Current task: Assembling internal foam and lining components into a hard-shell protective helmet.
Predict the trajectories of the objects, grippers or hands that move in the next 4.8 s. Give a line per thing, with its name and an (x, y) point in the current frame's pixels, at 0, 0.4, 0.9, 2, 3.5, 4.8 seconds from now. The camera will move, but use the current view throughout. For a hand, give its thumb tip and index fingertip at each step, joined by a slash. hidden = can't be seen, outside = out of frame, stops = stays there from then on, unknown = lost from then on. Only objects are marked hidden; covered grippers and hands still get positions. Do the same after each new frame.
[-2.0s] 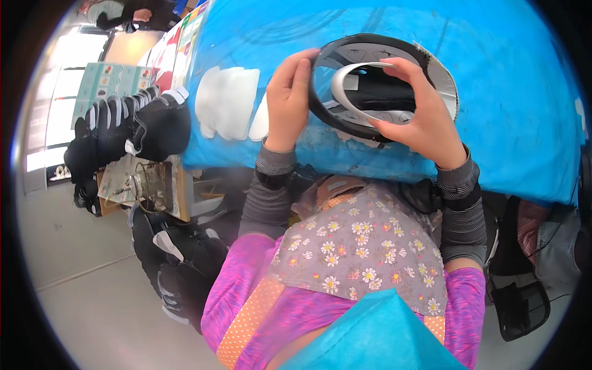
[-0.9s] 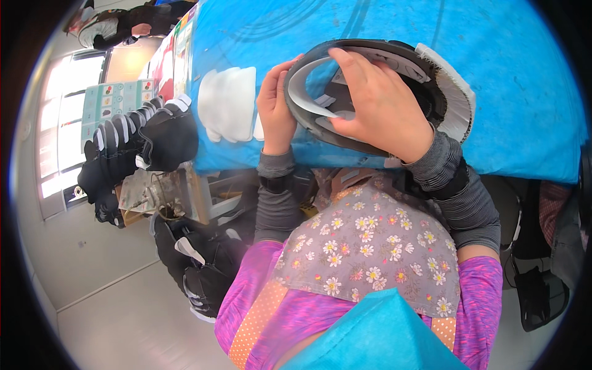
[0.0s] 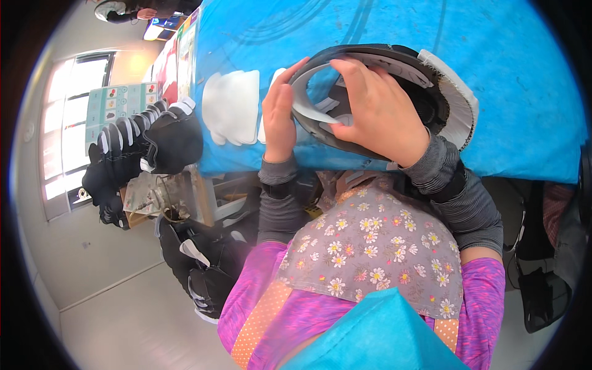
black shoe upper: (412, 88) (412, 92) (393, 86) (395, 88) (354, 100) (373, 57)
white curved insert: (299, 92) (306, 109) (305, 101) (308, 77) (314, 25) outside
left hand: (293, 83)/(299, 61) (307, 83)/(302, 66) (303, 76)/(300, 73) (282, 79)/(305, 48) (308, 33)/(302, 33) outside
right hand: (339, 117)/(338, 64) (338, 118)/(334, 66) (336, 129)/(338, 99) (340, 121)/(330, 115) (345, 23)/(342, 19) outside

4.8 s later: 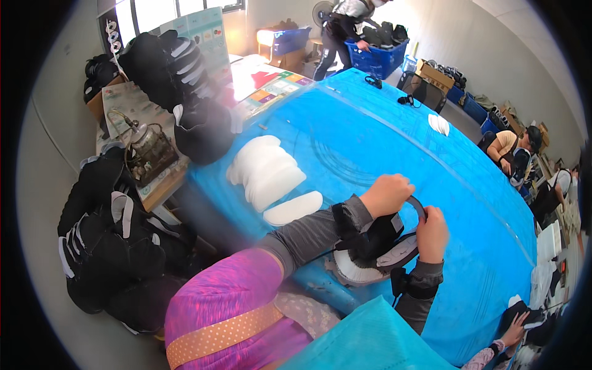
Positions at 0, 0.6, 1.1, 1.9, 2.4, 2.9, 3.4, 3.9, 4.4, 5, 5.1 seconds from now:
black shoe upper: (377, 240) (386, 248) (387, 246) (384, 235) (386, 228) (397, 232) (402, 242) (373, 256) stops
white curved insert: (415, 207) (423, 215) (421, 210) (414, 201) (413, 191) (430, 185) (437, 189) (412, 212) (414, 218) stops
left hand: (410, 200)/(406, 198) (409, 205)/(407, 202) (404, 201)/(403, 200) (399, 193)/(392, 188) (403, 188)/(400, 180) (411, 189)/(401, 189) (423, 201)/(413, 200) (398, 210)/(385, 206) (406, 211)/(396, 210) (408, 219)/(404, 215) (408, 220)/(404, 215)
right hand: (425, 217)/(427, 216) (432, 228)/(436, 228) (435, 230)/(437, 230) (427, 222)/(434, 221) (423, 212)/(434, 213) (431, 214)/(432, 222) (435, 221)/(436, 230) (412, 235)/(423, 238) (417, 229)/(423, 236) (414, 233)/(420, 240) (415, 233)/(421, 239)

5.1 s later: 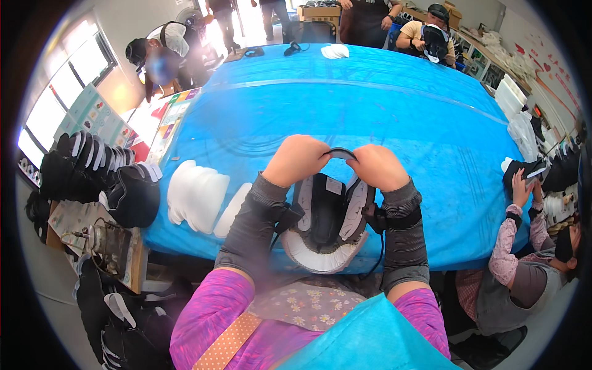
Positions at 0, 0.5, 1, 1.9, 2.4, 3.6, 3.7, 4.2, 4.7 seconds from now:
black shoe upper: (327, 211) (329, 196) (328, 191) (332, 202) (330, 201) (328, 195) (327, 194) (327, 192) (330, 189)
white curved insert: (339, 154) (342, 142) (338, 139) (337, 148) (338, 147) (332, 142) (334, 141) (334, 140) (335, 134)
left hand: (330, 156)/(325, 154) (324, 158)/(327, 144) (319, 152)/(323, 141) (327, 154)/(317, 154) (333, 151)/(324, 151) (321, 146)/(312, 148) (322, 145)/(311, 149) (313, 146)/(302, 151) (316, 144)/(304, 150)
right hand: (348, 163)/(359, 164) (356, 147)/(363, 148) (356, 145)/(361, 143) (348, 152)/(347, 145) (346, 151)/(345, 147) (341, 144)/(347, 144) (348, 148)/(354, 150) (352, 151)/(363, 156) (357, 150)/(366, 152)

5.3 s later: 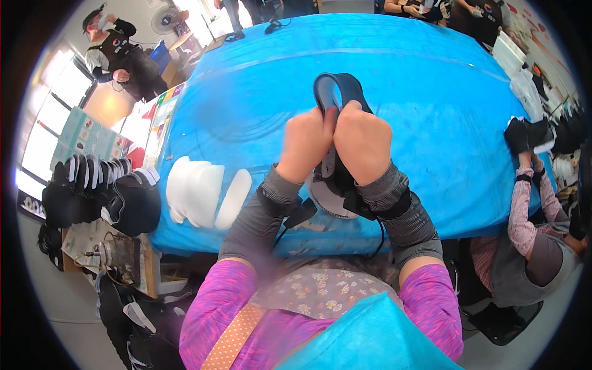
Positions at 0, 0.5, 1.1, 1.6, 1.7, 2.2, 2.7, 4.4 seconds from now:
black shoe upper: (337, 166) (334, 144) (317, 146) (326, 166) (328, 169) (331, 177) (333, 178) (338, 177)
white curved insert: (326, 90) (319, 79) (314, 79) (333, 100) (336, 106) (337, 117) stops
left hand: (335, 114)/(323, 124) (317, 97)/(306, 109) (304, 93)/(297, 93) (315, 107)/(305, 110) (319, 111)/(308, 114) (326, 119)/(318, 118) (327, 121)/(328, 114) (324, 125)/(308, 132)
right hand: (347, 125)/(354, 116) (355, 109)/(359, 113) (349, 106)/(357, 112) (352, 113)/(364, 118) (353, 117)/(365, 121) (346, 126)/(357, 125) (347, 126)/(356, 125) (363, 131)/(373, 129)

